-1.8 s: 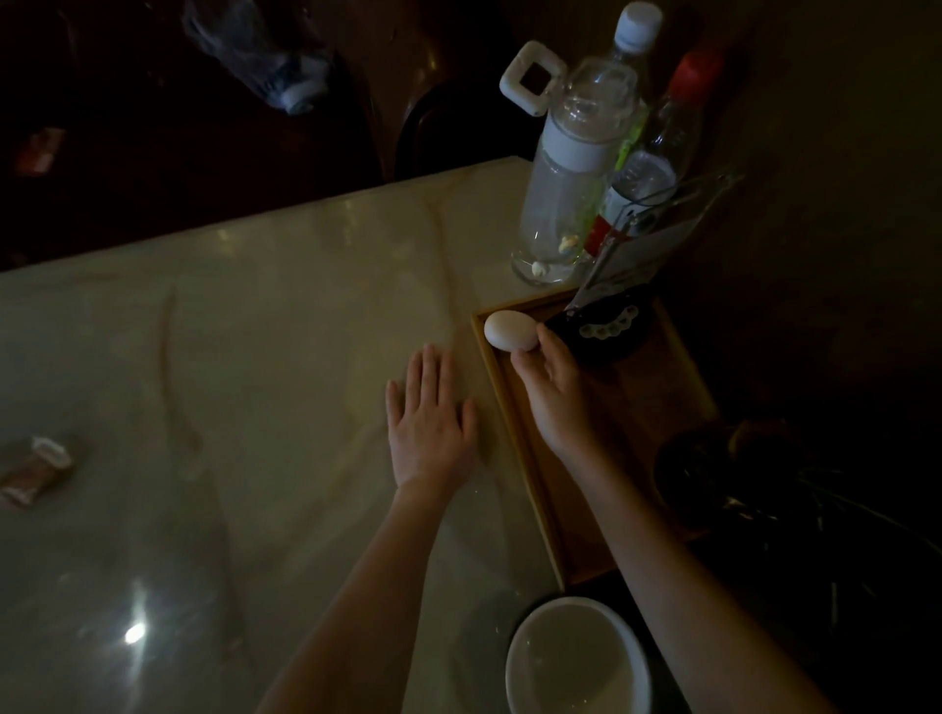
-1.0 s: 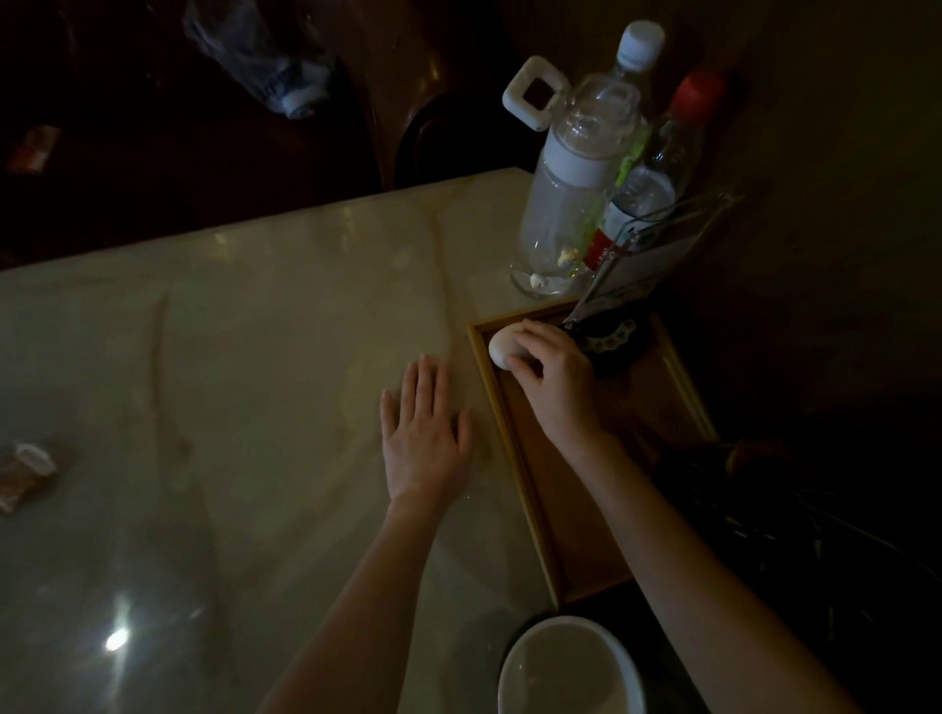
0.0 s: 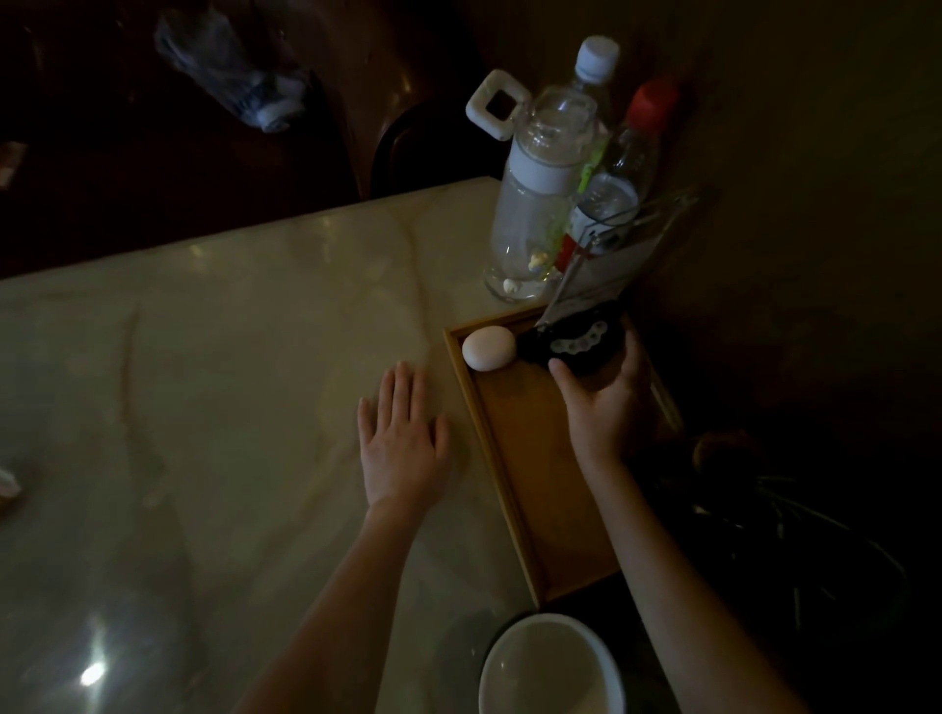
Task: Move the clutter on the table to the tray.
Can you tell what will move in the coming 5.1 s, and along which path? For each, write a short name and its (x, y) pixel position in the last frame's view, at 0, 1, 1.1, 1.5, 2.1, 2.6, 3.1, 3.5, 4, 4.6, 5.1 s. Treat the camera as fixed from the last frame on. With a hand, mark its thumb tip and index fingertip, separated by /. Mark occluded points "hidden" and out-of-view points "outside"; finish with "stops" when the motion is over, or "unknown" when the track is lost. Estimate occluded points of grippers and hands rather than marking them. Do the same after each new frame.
small brown pack with white top: (6, 489) (6, 489) (6, 489) (6, 489) (6, 489) (6, 489) (6, 489) (6, 489) (6, 489) outside (29, 508)
left hand: (442, 415)/(416, 365) (443, 414)/(414, 365) (444, 414)/(415, 365) (442, 413)/(414, 365) (444, 414)/(417, 368) (366, 459)/(366, 423) outside outside outside outside outside
right hand: (555, 358)/(628, 331) (537, 354)/(608, 329) (537, 352)/(607, 328) (535, 346)/(610, 326) (553, 363)/(614, 336) (475, 440)/(471, 423) (102, 496)/(113, 428) outside outside/(17, 456) outside (4, 522)/(32, 493)

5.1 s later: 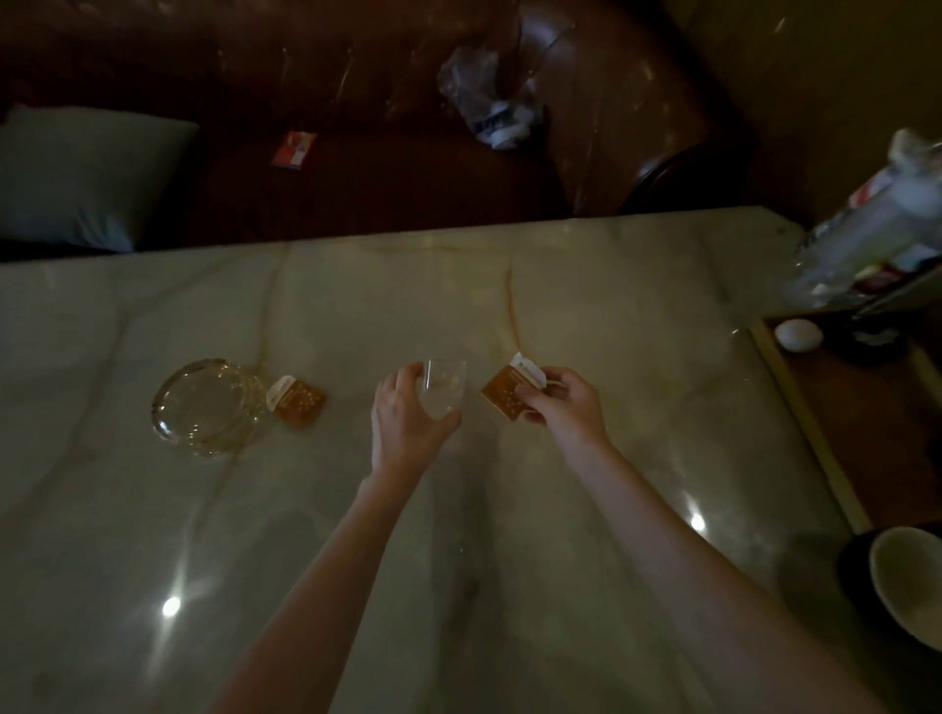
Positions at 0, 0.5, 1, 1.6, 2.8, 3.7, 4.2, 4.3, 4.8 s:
small clear plastic box: (443, 386) (641, 371) (827, 361) (837, 374) (828, 370) stops
small brown pack with white top: (515, 386) (748, 385) (917, 383) (887, 394) (918, 381) (937, 384) outside stops
left hand: (456, 412)/(421, 376) (666, 404)/(629, 348) (851, 394)/(818, 339) (852, 388)/(826, 357) (834, 386)/(790, 360) (783, 406)/(756, 364) stops
right hand: (516, 389)/(529, 374) (752, 387)/(757, 371) (925, 380)/(921, 365) (895, 392)/(896, 383) (884, 402)/(882, 381) (887, 396)/(911, 374) (874, 388)/(926, 381) (872, 387)/(925, 378) (884, 381)/(925, 373)

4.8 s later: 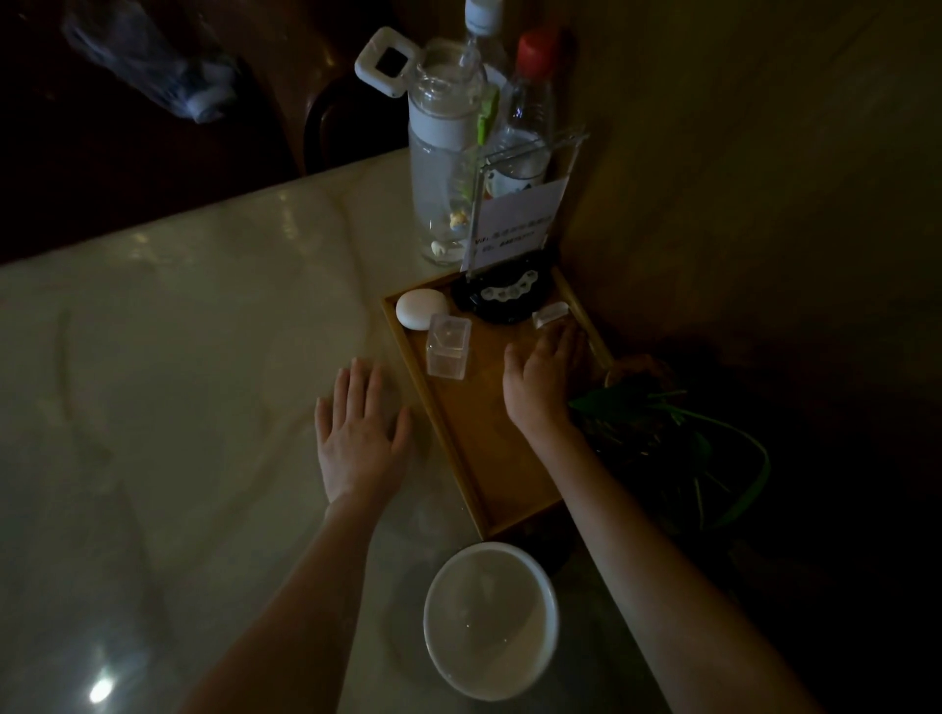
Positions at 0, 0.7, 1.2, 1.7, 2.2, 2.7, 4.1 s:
small clear plastic box: (447, 347) (451, 346) (447, 344) (438, 337) (435, 331) (435, 331) (423, 345)
left hand: (403, 404)/(371, 361) (404, 408)/(374, 363) (403, 408)/(373, 365) (403, 407)/(373, 363) (405, 407)/(374, 364) (404, 407)/(373, 364) outside
right hand: (512, 343)/(563, 319) (423, 363)/(458, 333) (424, 363)/(455, 323) (420, 362)/(441, 325) (419, 358)/(445, 319) (422, 358)/(446, 325) (119, 490)/(118, 436)

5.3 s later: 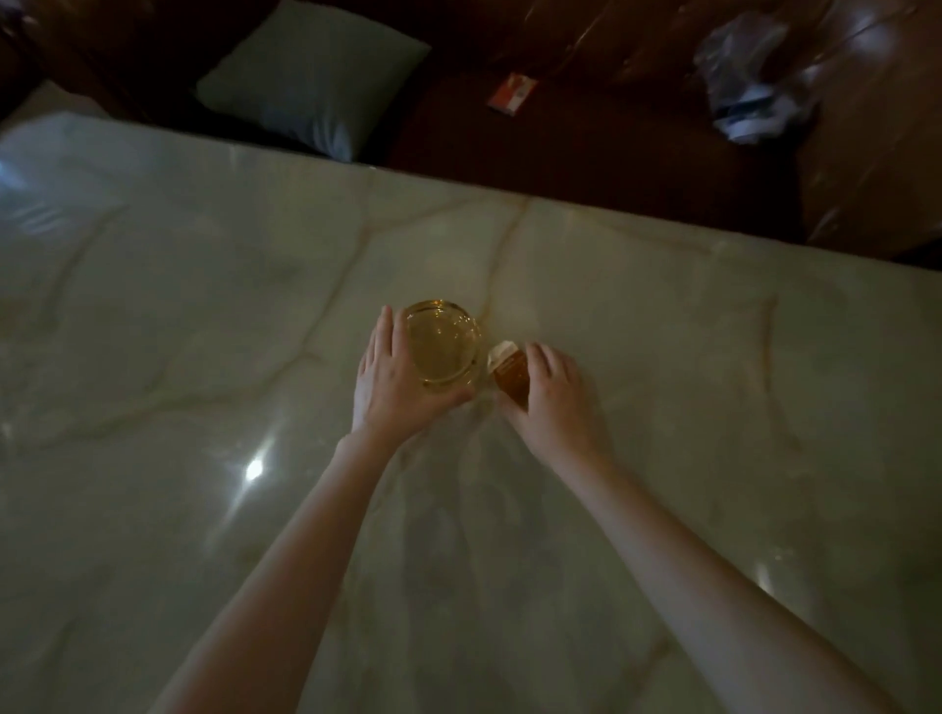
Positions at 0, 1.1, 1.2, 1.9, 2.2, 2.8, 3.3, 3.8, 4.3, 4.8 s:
small brown pack with white top: (511, 371) (642, 389) (700, 403) outside outside outside outside outside outside outside
round glass ashtray: (439, 343) (527, 364) (573, 376) outside outside outside outside outside outside outside
left hand: (477, 388)/(397, 304) (568, 418)/(506, 325) (617, 434)/(546, 329) outside outside outside outside outside outside outside
right hand: (493, 387)/(530, 344) (647, 384)/(651, 367) (703, 394)/(710, 376) outside outside outside outside outside outside outside

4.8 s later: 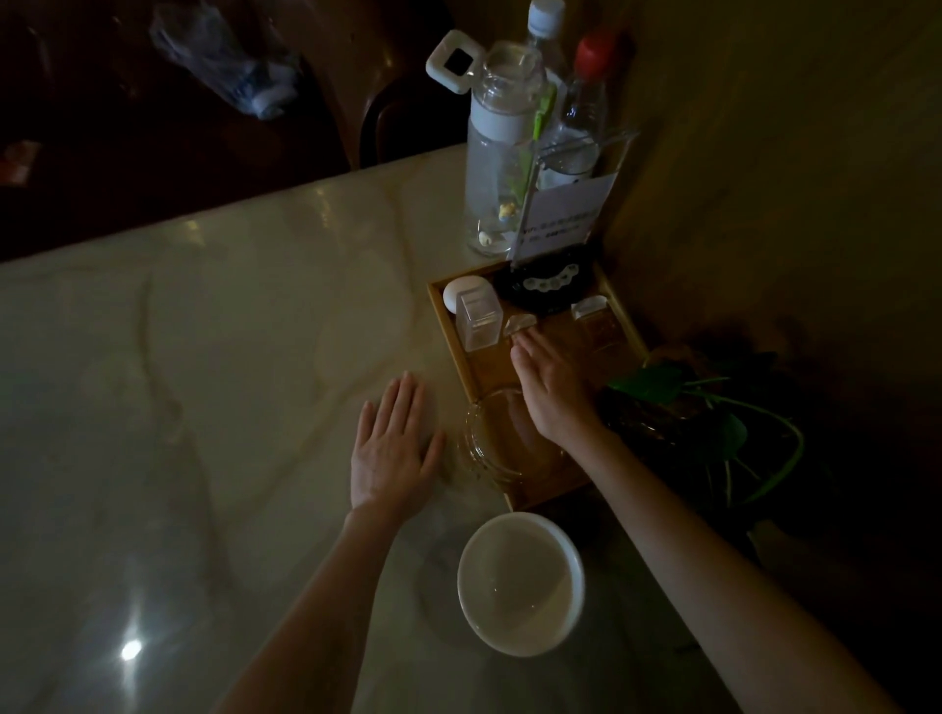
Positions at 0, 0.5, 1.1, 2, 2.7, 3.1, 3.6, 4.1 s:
round glass ashtray: (509, 434) (509, 434) (509, 434) (515, 431) (538, 415) (549, 453) (531, 433) (546, 430)
left hand: (440, 428)/(415, 376) (441, 428)/(416, 378) (442, 429)/(418, 378) (485, 432)/(469, 453) (526, 437)/(509, 386) (520, 463)/(533, 457) (486, 468)/(471, 406) (489, 448)/(493, 415)
right hand: (519, 346)/(516, 327) (506, 344)/(507, 322) (515, 353)/(527, 318) (559, 447)/(564, 428) (588, 439)/(575, 429) (594, 430)/(583, 440) (578, 435)/(586, 433) (589, 446)/(589, 437)

